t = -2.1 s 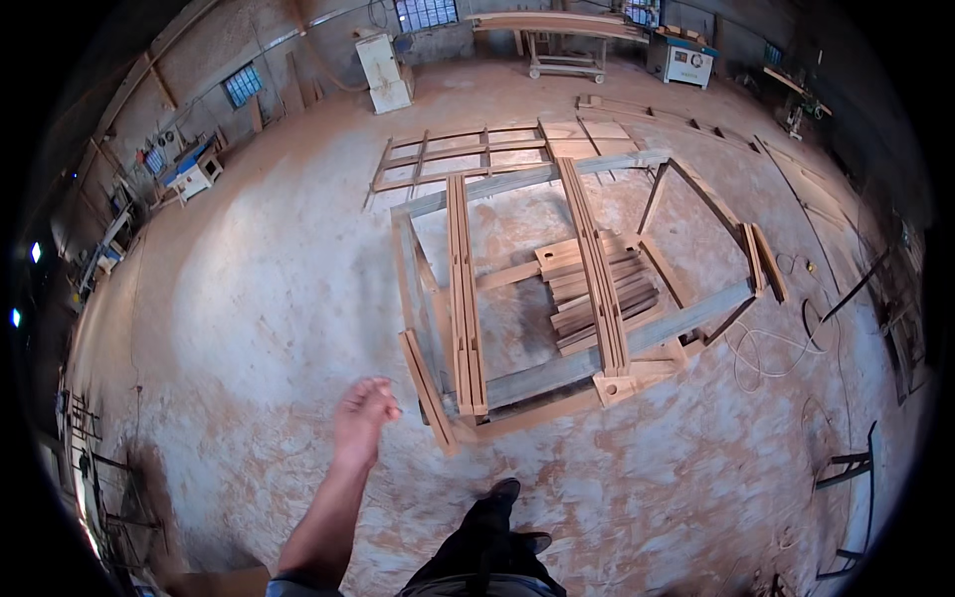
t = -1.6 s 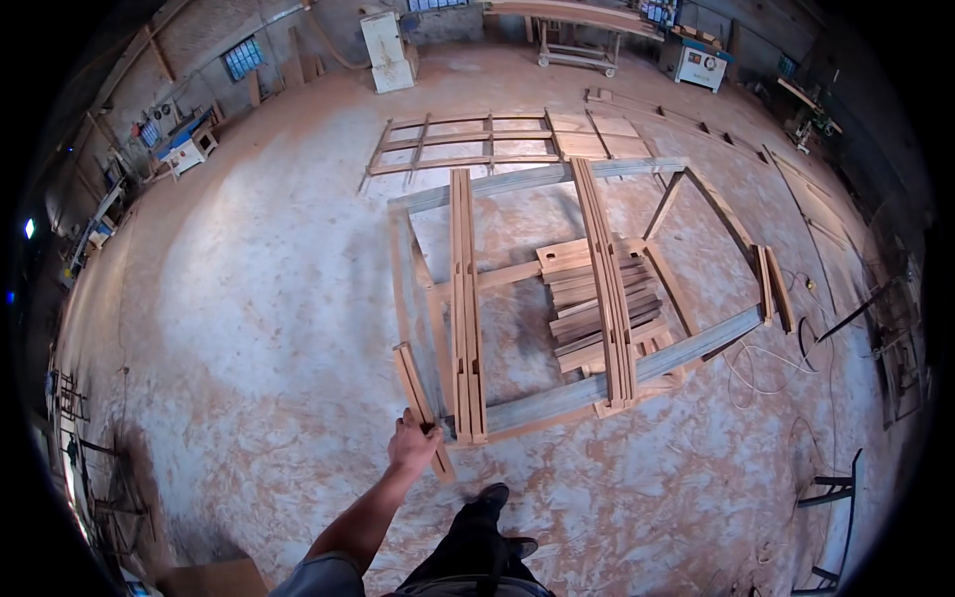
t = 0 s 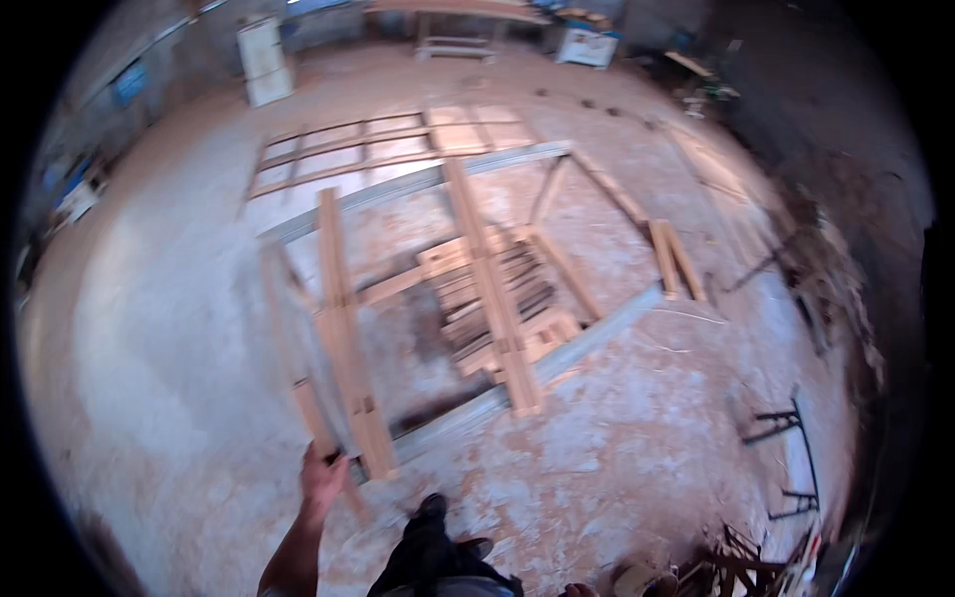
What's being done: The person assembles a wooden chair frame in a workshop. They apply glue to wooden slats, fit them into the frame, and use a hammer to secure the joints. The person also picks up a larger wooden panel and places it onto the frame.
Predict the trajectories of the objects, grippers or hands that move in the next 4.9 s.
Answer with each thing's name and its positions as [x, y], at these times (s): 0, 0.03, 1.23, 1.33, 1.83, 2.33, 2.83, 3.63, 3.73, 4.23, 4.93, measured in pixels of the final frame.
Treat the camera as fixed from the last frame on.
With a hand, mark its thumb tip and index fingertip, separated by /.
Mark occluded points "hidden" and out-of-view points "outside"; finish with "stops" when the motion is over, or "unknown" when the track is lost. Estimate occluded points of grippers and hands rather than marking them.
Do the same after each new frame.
short wooden slat: [327, 445] [334, 441] [337, 440] [336, 438] [326, 440] [328, 438] [329, 438] hidden hidden hidden [317, 418]
left hand: [354, 457]/[337, 443] [356, 459]/[340, 445] [342, 463]/[338, 447] [341, 462]/[336, 447] [335, 446]/[322, 448] [343, 446]/[322, 441] [344, 446]/[313, 433] [486, 500]/[478, 477] [515, 509]/[507, 489] [653, 560]/[649, 545] [577, 562]/[567, 541]
right hand: [572, 587]/[563, 591] [573, 591]/[565, 594] outside outside outside outside outside outside outside outside outside

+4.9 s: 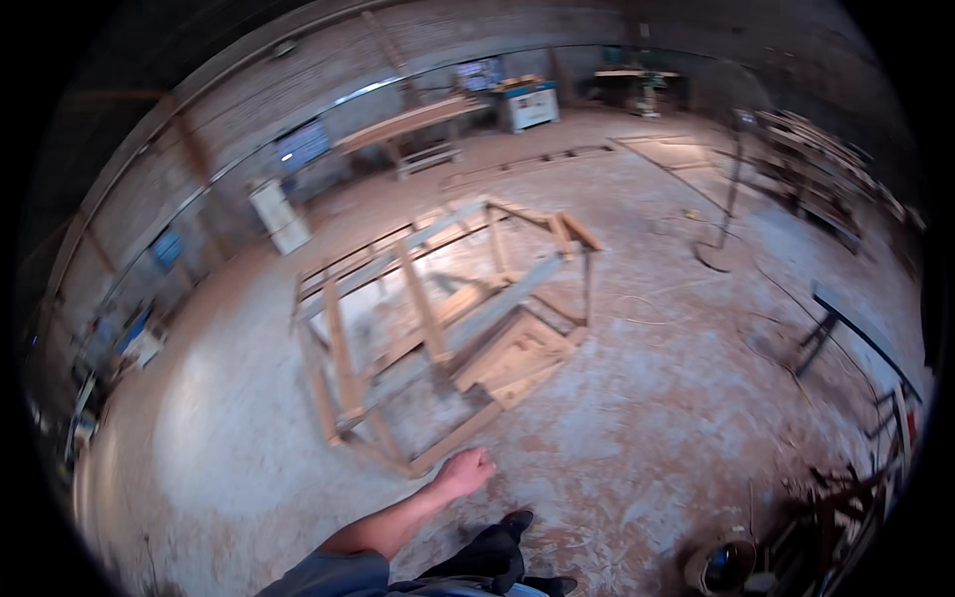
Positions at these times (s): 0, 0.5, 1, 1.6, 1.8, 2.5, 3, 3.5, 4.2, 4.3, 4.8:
long grooved wooden rail with mortises: [337, 346] [337, 346] [336, 352] [336, 321] [402, 341] [756, 384] [781, 581] outside hidden hidden outside
left hand: [493, 466]/[487, 451] [356, 391]/[350, 399] [342, 381]/[350, 394] [348, 344]/[367, 353] [409, 345]/[425, 355] [722, 450]/[723, 444] [721, 594]/[729, 586] outside outside outside outside
right hand: outside [571, 579]/[570, 583] [537, 560]/[541, 566] outside outside unknown

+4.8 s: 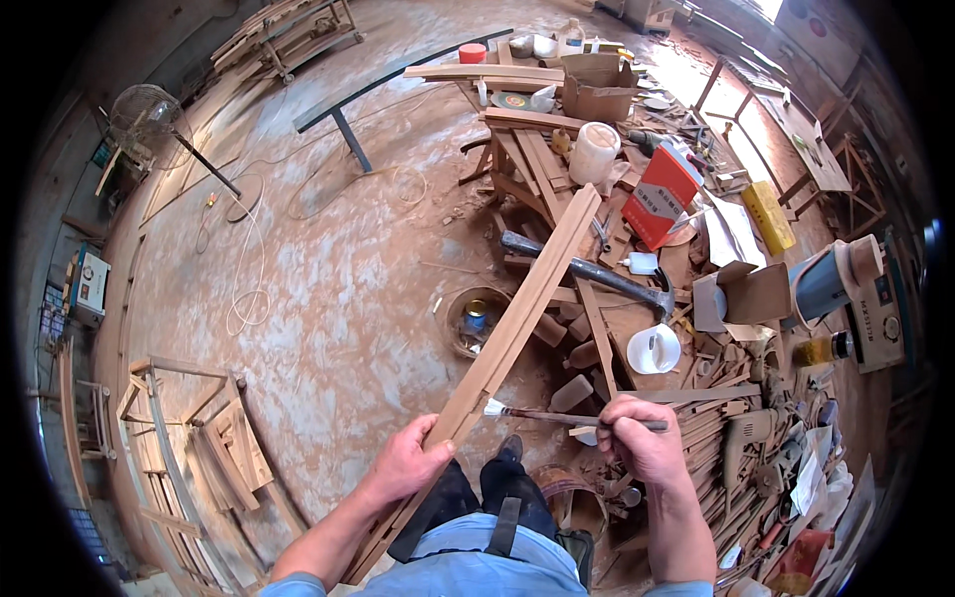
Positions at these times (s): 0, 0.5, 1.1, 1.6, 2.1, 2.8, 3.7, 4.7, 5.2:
long grooved wooden rail with mortises: [473, 394] [470, 397] [467, 393] [471, 381] [405, 314] [385, 295] [400, 280] [377, 277] [338, 284]
thin glue brush: [573, 418] [539, 436] [543, 435] [536, 442] [553, 449] [468, 484] [470, 474] [491, 474] [564, 464]
left hand: [446, 447]/[445, 424] [445, 454]/[438, 428] [434, 447]/[444, 430] [435, 443]/[445, 424] [397, 345]/[396, 326] [395, 308]/[380, 291] [390, 304]/[396, 288] [383, 305]/[376, 283] [360, 288]/[334, 270]
right hand: [614, 421]/[603, 423] [552, 456]/[551, 444] [541, 455]/[539, 442] [536, 455]/[536, 443] [613, 465]/[598, 461] [495, 503]/[493, 486] [487, 494]/[482, 478] [516, 496]/[513, 485] [603, 477]/[596, 471]

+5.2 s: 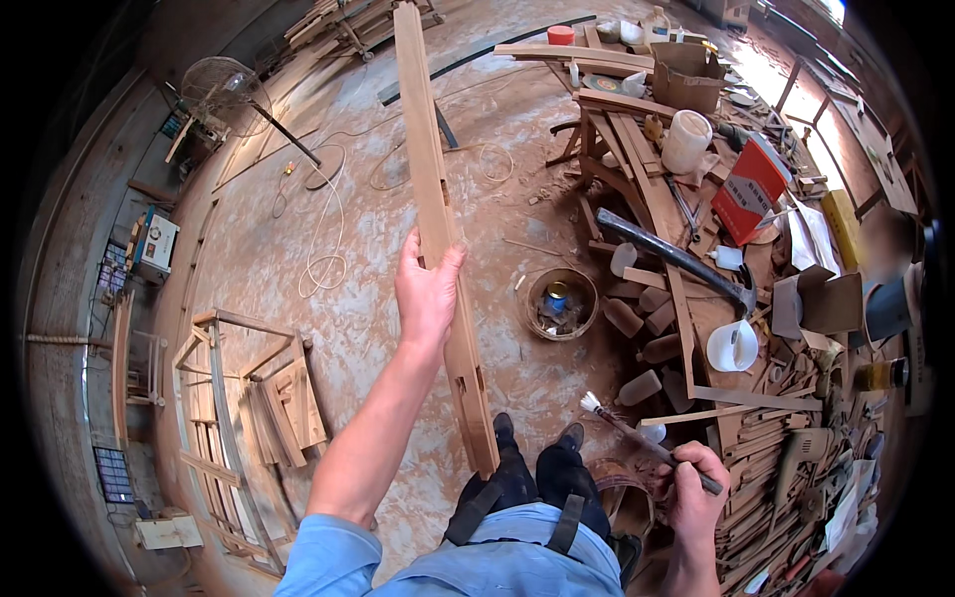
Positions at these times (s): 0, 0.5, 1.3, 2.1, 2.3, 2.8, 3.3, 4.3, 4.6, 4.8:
long grooved wooden rail with mortises: [439, 239] [423, 239] [354, 266] [304, 271] [284, 282] [267, 298] [212, 374] [251, 588] [239, 585] [238, 574]
thin glue brush: [651, 443] [799, 404] [752, 360] [756, 362] [754, 362] [755, 370] stops
left hand: [463, 244]/[435, 225] [420, 235]/[413, 233] [348, 251]/[353, 253] [317, 281]/[324, 255] [278, 292]/[308, 258] [275, 293]/[295, 277] [256, 361]/[260, 349] [271, 577]/[269, 576] [256, 582]/[256, 581] [255, 569]/[257, 569]
right hand: [679, 465]/[673, 458] [805, 421]/[802, 416] [755, 362]/[752, 360] [773, 360]/[765, 365] [773, 362]/[767, 367] [776, 371]/[768, 372] [750, 417]/[727, 425] [363, 459]/[373, 452] [295, 517]/[297, 505] [282, 544]/[277, 530]

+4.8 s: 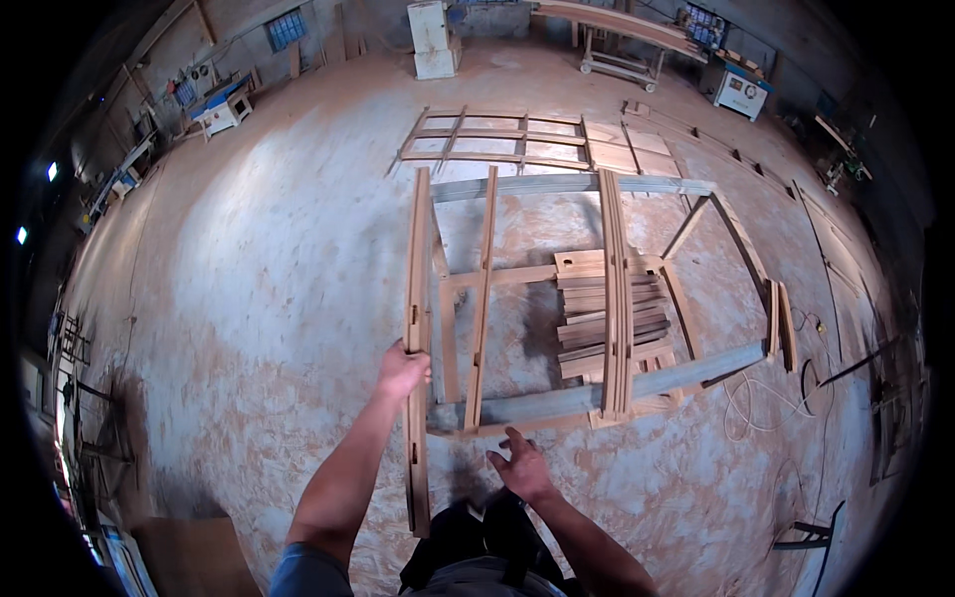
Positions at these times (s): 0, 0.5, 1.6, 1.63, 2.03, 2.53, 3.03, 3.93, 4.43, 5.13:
long grooved wooden rail with mortises: [416, 343] [450, 299] [474, 308] [474, 308] hidden hidden hidden hidden hidden hidden
long grooved wooden rail with mortises: [482, 298] [488, 281] [552, 393] [560, 411] [678, 560] outside hidden hidden hidden hidden
left hand: [424, 357]/[423, 350] [463, 319]/[461, 318] [550, 445]/[563, 429] [560, 467]/[575, 449] outside unknown
right hand: [490, 455]/[510, 431] [469, 410]/[489, 401] [536, 572]/[560, 555] [542, 586]/[566, 569] outside unknown

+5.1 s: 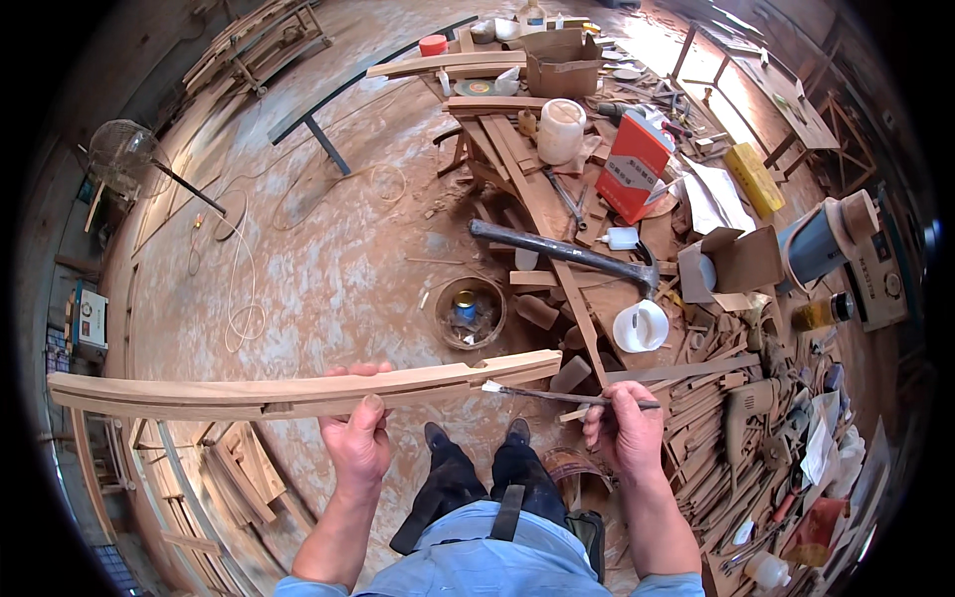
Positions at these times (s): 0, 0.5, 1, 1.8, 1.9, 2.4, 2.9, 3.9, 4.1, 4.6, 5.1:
long grooved wooden rail with mortises: [303, 397] [300, 406] [298, 401] [305, 398] [309, 392] [310, 373] [309, 351] [305, 320] [302, 322] [316, 324] [308, 331]
thin glue brush: [570, 397] [544, 410] [531, 417] [555, 411] [613, 398] [662, 335] [671, 338] [426, 379] [420, 391] [374, 419] [400, 402]
left hand: [374, 400]/[342, 368] [376, 407]/[344, 374] [366, 400]/[337, 373] [374, 403]/[346, 370] [368, 398]/[342, 368] [360, 381]/[339, 353] [384, 376]/[360, 351] [439, 403]/[424, 382] [438, 407]/[420, 382] stops
right hand: [617, 388]/[604, 393] [568, 408]/[560, 412] [543, 428]/[543, 428] [587, 413]/[577, 417] [642, 401]/[630, 403] [665, 344]/[666, 339] [701, 333]/[695, 339] [479, 386]/[464, 378] [461, 396]/[448, 390] [403, 444]/[393, 425] [435, 418]/[422, 405]

